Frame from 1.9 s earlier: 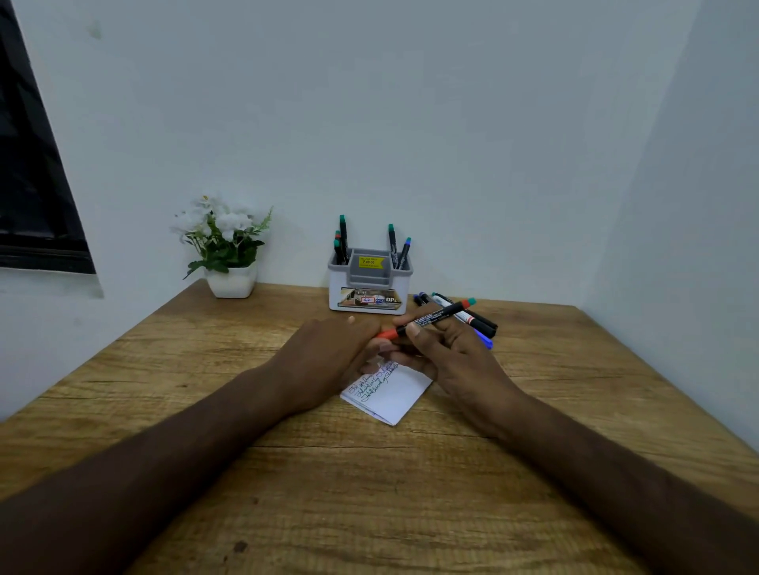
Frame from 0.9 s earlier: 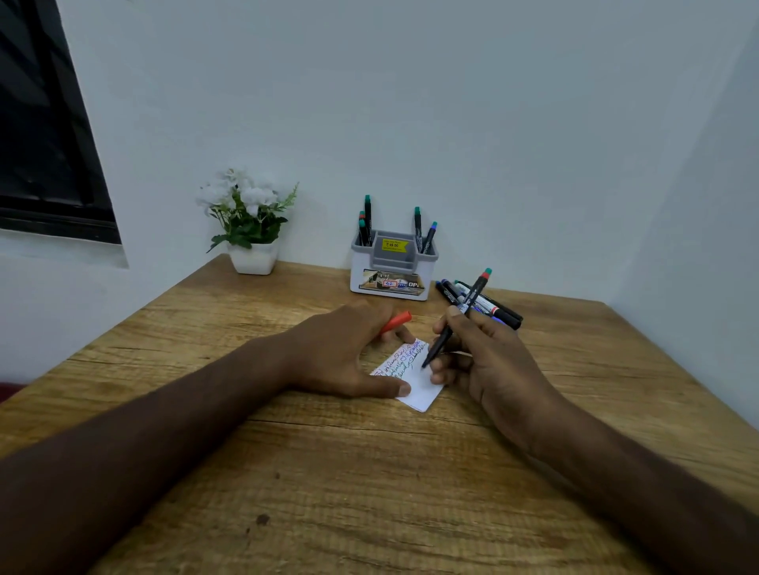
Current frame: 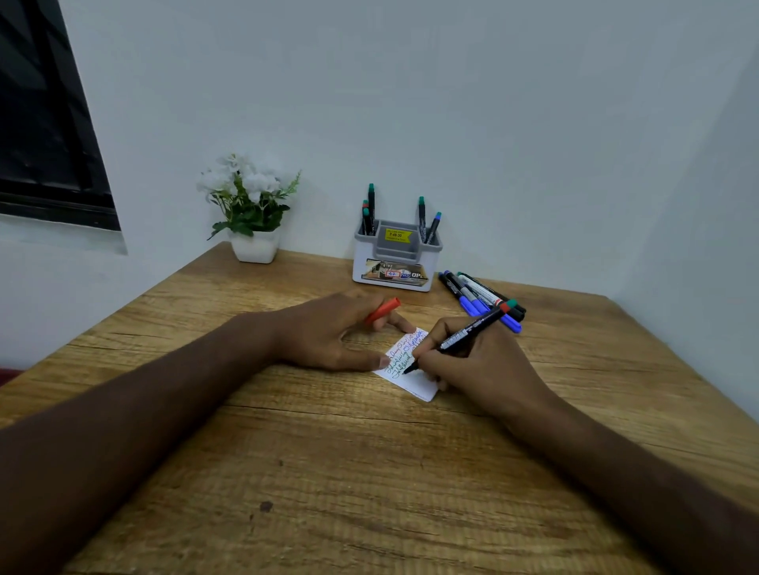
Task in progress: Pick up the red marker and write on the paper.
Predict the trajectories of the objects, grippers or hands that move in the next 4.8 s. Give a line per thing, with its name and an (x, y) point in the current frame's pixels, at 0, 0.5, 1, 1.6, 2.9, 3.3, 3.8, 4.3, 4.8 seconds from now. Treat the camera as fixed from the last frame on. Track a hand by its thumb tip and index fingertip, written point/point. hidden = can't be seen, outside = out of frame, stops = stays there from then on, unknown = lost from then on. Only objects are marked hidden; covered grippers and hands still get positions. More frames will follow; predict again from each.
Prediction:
thin black marker with red band: (461, 336) (460, 337) (460, 333) (461, 331) (461, 327) (465, 324) (467, 324) (468, 320) (469, 318)
right hand: (425, 356)/(423, 365) (420, 356)/(422, 366) (424, 353)/(426, 363) (425, 346)/(425, 358) (428, 345)/(427, 351) (432, 344)/(432, 353) (430, 343)/(429, 348) (433, 340)/(432, 347) (436, 340)/(433, 346)

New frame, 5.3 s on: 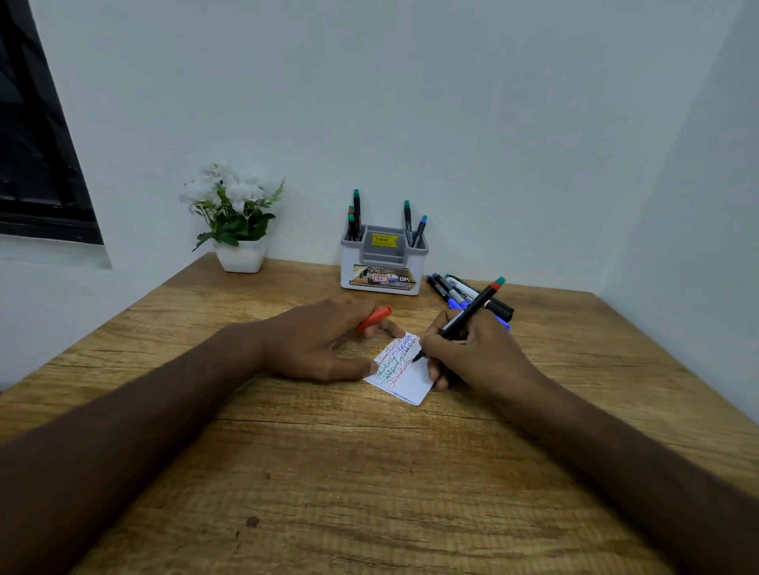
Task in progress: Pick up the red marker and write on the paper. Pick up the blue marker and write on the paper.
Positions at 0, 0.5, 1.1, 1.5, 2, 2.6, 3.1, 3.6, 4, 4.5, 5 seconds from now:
thin black marker with red band: (459, 319) (479, 297) (446, 312) (433, 296) (472, 191) (420, 229) stops
red marker cap: (375, 317) (385, 319) (393, 323) (395, 324) (439, 227) hidden hidden hidden hidden hidden hidden
thin black marker with blue band: (451, 289) (451, 289) (451, 289) (451, 289) (451, 289) (451, 289) (448, 291) (474, 290) (451, 319) (479, 287) (476, 322)
slim blue marker cap: (466, 306) (466, 306) (466, 306) (466, 306) (466, 306) (466, 306) (451, 314) (433, 324) (403, 337) (390, 330) (388, 320)
small folded white paper with writing: (402, 369) (402, 369) (402, 369) (402, 369) (422, 364) (422, 365) (422, 365) (412, 364) (410, 365) (410, 365) (411, 371)
left hand: (385, 364)/(400, 338) (390, 327)/(388, 335) (392, 328)/(390, 340) (401, 338)/(399, 332) (395, 368)/(415, 333) (394, 370)/(414, 334) (395, 371)/(417, 335) (384, 369)/(416, 334) (408, 344)/(397, 356) (391, 335)/(394, 360) (401, 383)/(408, 339)
right hand: (428, 337)/(427, 347) (462, 295)/(449, 296) (418, 318)/(419, 313) (410, 306)/(407, 313) (462, 189)/(458, 210) (445, 216)/(447, 227) (450, 309)/(455, 301) (447, 304)/(446, 309) (419, 329)/(416, 321) (467, 281)/(442, 295) (437, 348)/(433, 339)

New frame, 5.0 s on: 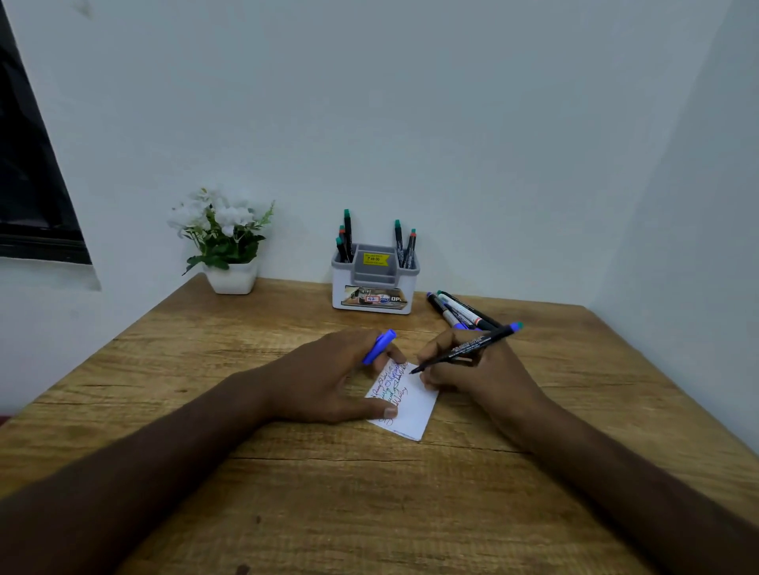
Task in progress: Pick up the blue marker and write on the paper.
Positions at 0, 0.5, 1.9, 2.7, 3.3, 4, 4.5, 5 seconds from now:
thin black marker with blue band: (467, 347) (453, 348) (456, 348) (459, 346) (460, 344) (464, 340) (473, 331) (455, 333)
left hand: (394, 411)/(401, 364) (393, 413)/(383, 376) (391, 415)/(385, 373) (391, 413)/(382, 375) (391, 415)/(378, 378) (392, 413)/(379, 378) (391, 408)/(396, 366) (392, 410)/(392, 375)
right hand: (430, 374)/(425, 364) (423, 368)/(418, 371) (425, 364)/(423, 370) (427, 364)/(424, 369) (430, 364)/(426, 369) (435, 358)/(431, 363) (453, 334)/(438, 334) (438, 335)/(429, 330)

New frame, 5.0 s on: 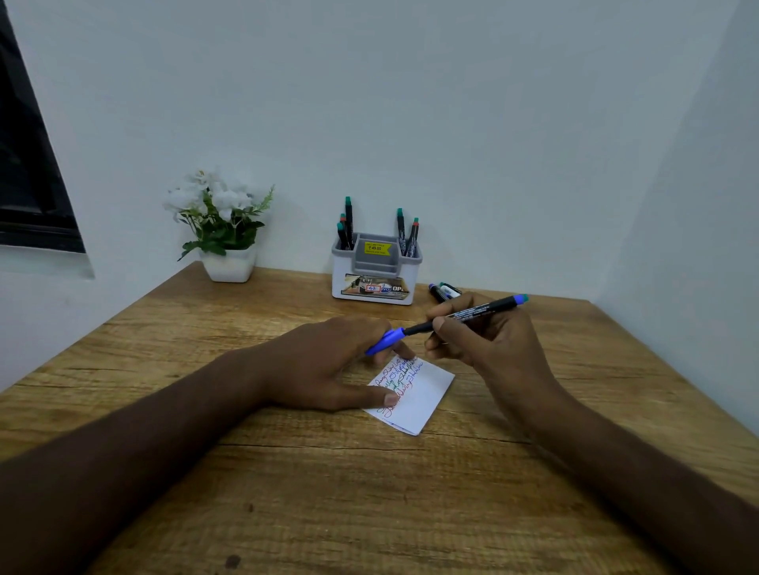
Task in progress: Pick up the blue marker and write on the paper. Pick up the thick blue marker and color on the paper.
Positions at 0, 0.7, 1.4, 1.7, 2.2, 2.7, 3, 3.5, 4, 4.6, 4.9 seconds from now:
thin black marker with blue band: (460, 317) (438, 328) (395, 174) (368, 192) (410, 231) stops
slim blue marker cap: (384, 343) (391, 348) (369, 208) (355, 226) hidden hidden hidden hidden hidden hidden hidden
thick black and silver blue marker: (448, 305) (448, 305) (448, 305) (448, 305) (448, 305) (448, 305) (442, 317) (453, 316) (438, 301) (448, 314) (455, 318)
wide blue marker cap: (463, 319) (463, 319) (463, 319) (463, 319) (463, 319) (463, 319) (463, 333) (479, 324) (452, 360) (401, 342) (404, 341)
left hand: (393, 399)/(393, 363) (405, 402)/(387, 369) (387, 388)/(407, 353) (386, 389)/(406, 354) (385, 390)/(405, 355) (387, 389)/(409, 355) (388, 392)/(410, 357) (387, 387)/(416, 365) (419, 372)/(425, 340) (414, 349)/(409, 348) (409, 349)/(401, 344)
right hand: (441, 321)/(433, 316) (402, 337)/(418, 344) (387, 187)/(391, 184) (371, 191)/(376, 199) (417, 221)/(429, 239) (443, 313)/(462, 292) (443, 328)/(451, 301) (467, 323)/(471, 309) (430, 319)/(426, 312) (428, 328)/(416, 317) (437, 326)/(422, 319)

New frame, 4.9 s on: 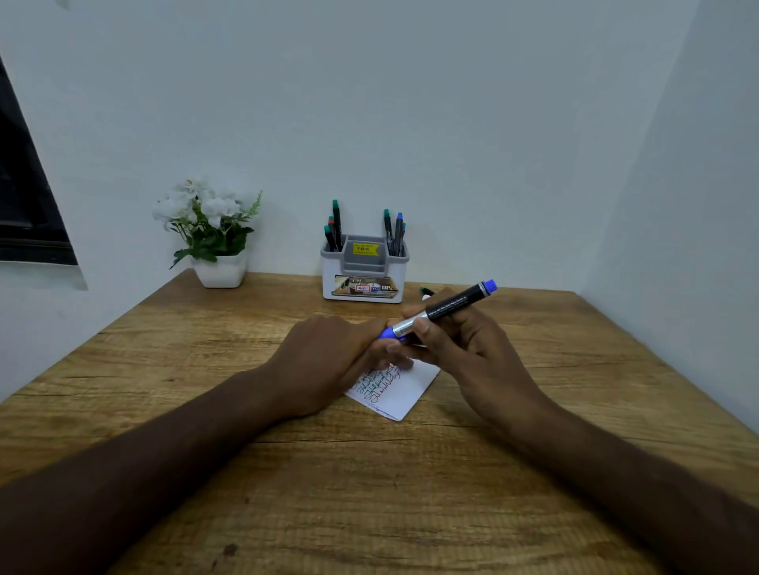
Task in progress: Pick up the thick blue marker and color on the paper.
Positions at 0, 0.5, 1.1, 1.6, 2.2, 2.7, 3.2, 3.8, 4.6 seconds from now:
thick black and silver blue marker: (436, 312) (437, 314) (480, 291) (435, 350) (426, 357) (427, 358) (428, 352) (435, 347) (434, 348)
wide blue marker cap: (388, 336) (386, 335) (373, 334) (372, 338) stops
left hand: (396, 343)/(390, 339) (396, 343)/(383, 343) (395, 380)/(381, 356) (381, 379)/(377, 360) stops
right hand: (422, 320)/(408, 315) (423, 323)/(405, 315) (457, 296)/(445, 302) (413, 368)/(410, 372) (403, 372)/(400, 378) (402, 375)/(402, 380) (404, 367)/(402, 371) (411, 363)/(410, 369) (411, 363)/(410, 368)

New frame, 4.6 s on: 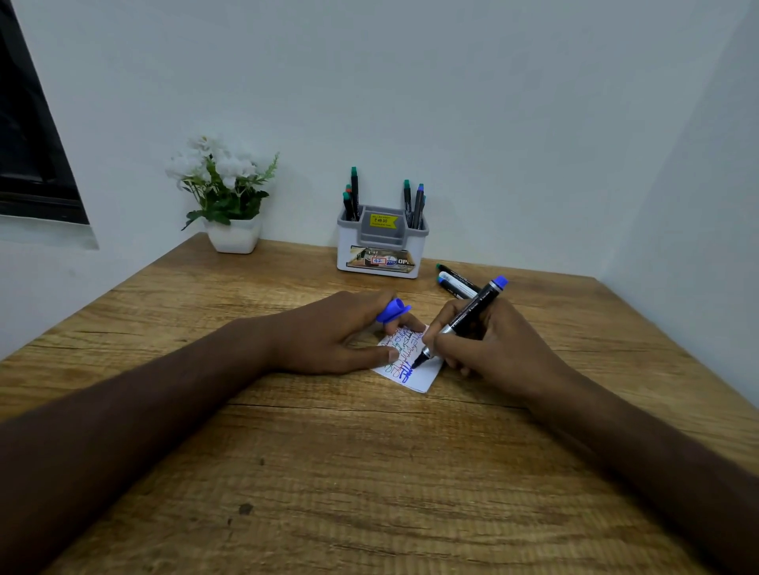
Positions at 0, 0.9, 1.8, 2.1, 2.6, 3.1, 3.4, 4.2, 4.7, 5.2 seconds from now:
thick black and silver blue marker: (460, 320) (464, 315) (467, 309) (472, 309) (482, 284) (457, 296) (451, 291) (444, 285) (450, 291) (458, 288)
wide blue marker cap: (393, 311) (393, 311) (392, 311) (391, 312) (397, 312) (402, 317) (401, 313) (397, 311) (441, 334) (439, 329)
left hand: (399, 354)/(394, 333) (401, 355)/(395, 333) (401, 354)/(393, 334) (398, 354)/(392, 335) (402, 323)/(398, 326) (406, 322)/(397, 338) (406, 318)/(405, 332) (411, 317)/(408, 332) (414, 357)/(425, 318) (410, 357)/(420, 325)
right hand: (429, 337)/(429, 342) (434, 332)/(434, 332) (438, 330)/(437, 332) (444, 327)/(444, 333) (473, 285)/(455, 284) (444, 300)/(436, 295) (438, 295)/(430, 298) (421, 289)/(415, 299) (434, 295)/(448, 315) (439, 292)/(449, 309)

